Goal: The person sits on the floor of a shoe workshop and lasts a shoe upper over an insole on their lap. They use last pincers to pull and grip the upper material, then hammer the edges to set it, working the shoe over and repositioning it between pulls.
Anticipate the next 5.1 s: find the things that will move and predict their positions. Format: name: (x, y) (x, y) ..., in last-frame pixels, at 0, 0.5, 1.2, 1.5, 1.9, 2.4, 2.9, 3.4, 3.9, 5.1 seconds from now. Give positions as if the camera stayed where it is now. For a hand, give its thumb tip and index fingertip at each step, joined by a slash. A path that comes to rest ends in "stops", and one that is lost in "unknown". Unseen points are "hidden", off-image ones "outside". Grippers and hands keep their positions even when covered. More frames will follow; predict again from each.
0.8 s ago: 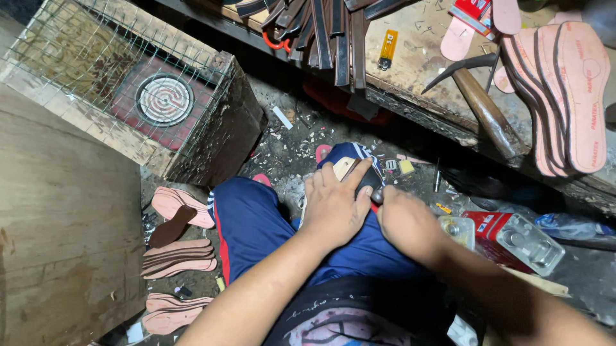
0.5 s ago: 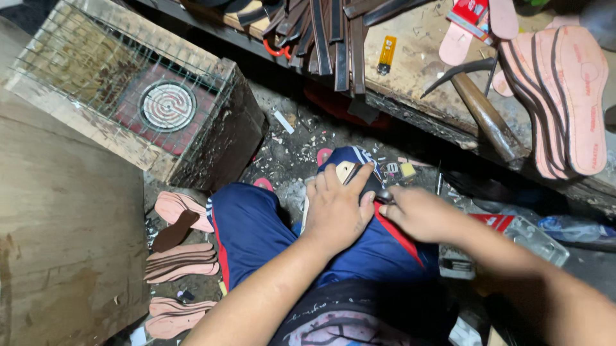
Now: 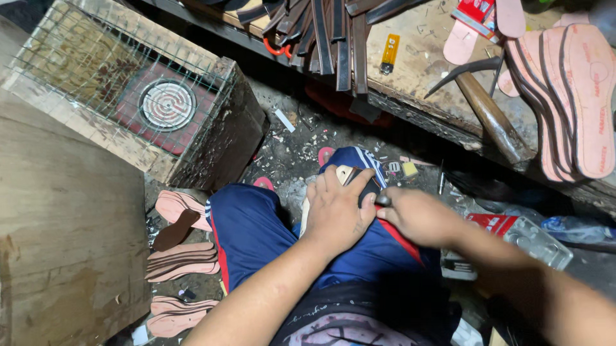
shoe on a last with black upper and pink insole: (350, 190) (348, 190) (348, 191) (344, 197) (346, 197) (337, 194) (291, 216) (291, 216) (288, 211) (283, 200)
metal lasting pincers: (384, 200) (380, 202) (392, 202) (387, 204) (369, 272) (385, 264) stops
wooden-handled cobbler's hammer: (483, 106) (483, 106) (483, 106) (483, 106) (483, 106) (481, 103) (437, 215) (460, 256) (381, 210) (428, 211)
left hand: (372, 201)/(371, 172) (370, 201)/(368, 171) (373, 199)/(372, 172) (375, 198)/(373, 179) (373, 209)/(369, 173) (346, 220)/(323, 165) (328, 230)/(321, 183) (327, 230)/(315, 187) (329, 226)/(316, 179) (324, 211)/(314, 173)
right hand: (384, 213)/(390, 202) (378, 215)/(383, 204) (380, 222)/(385, 221) (376, 235)/(384, 221) (372, 283)/(375, 259) (471, 133)/(494, 103) (438, 226)/(431, 216) (392, 241)/(408, 215) (387, 233)/(398, 210) (395, 230)/(398, 199)

